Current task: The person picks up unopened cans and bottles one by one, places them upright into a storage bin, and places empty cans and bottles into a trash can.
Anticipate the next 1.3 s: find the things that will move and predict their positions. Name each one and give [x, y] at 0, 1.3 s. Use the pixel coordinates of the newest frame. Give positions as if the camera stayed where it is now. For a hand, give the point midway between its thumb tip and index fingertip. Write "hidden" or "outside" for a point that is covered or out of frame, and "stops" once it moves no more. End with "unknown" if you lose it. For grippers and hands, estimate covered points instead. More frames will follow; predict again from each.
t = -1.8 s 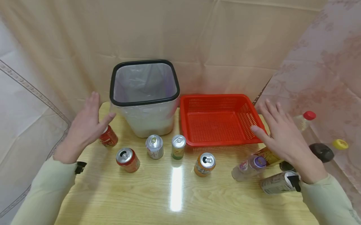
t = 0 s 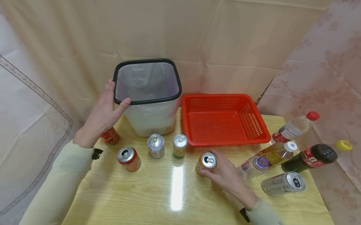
orange soda can: [206, 164] [215, 139]
right hand: [206, 160] [217, 137]

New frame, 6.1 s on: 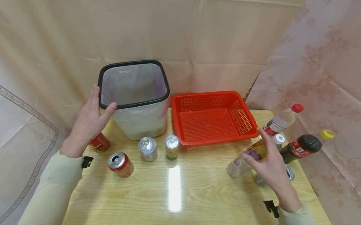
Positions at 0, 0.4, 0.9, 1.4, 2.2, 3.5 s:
clear plastic bottle with purple cap: [241, 164] [241, 164] [242, 163] [242, 162] [242, 160] [228, 130]
right hand: [250, 141] [246, 147] [242, 152] [242, 154] [242, 151] [231, 121]

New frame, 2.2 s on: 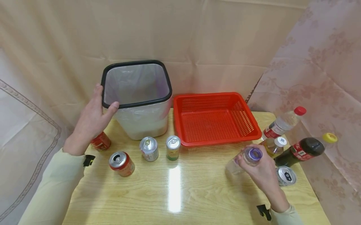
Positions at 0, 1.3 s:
clear plastic bottle with purple cap: [243, 161] [230, 132]
right hand: [244, 153] [233, 122]

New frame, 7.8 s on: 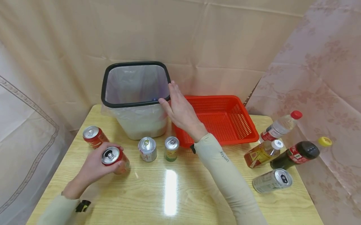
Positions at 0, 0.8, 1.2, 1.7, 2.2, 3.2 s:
opened red can with yellow patch: [116, 160] [111, 146] [108, 133] [111, 102] [121, 86] [127, 84]
left hand: [122, 155] [115, 141] [108, 128] [110, 97] [123, 77] [131, 77]

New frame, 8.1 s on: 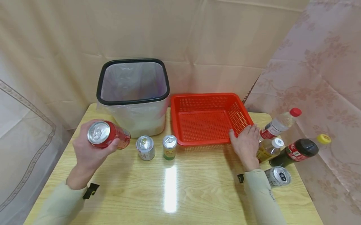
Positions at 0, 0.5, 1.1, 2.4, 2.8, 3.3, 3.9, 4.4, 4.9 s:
unopened red cola can: [109, 136] [146, 130] [184, 116] [194, 128] [193, 128] [189, 129] stops
left hand: [110, 130] [151, 126] [191, 116] [195, 130] [194, 126] [182, 123] [152, 135] [137, 137] [127, 140]

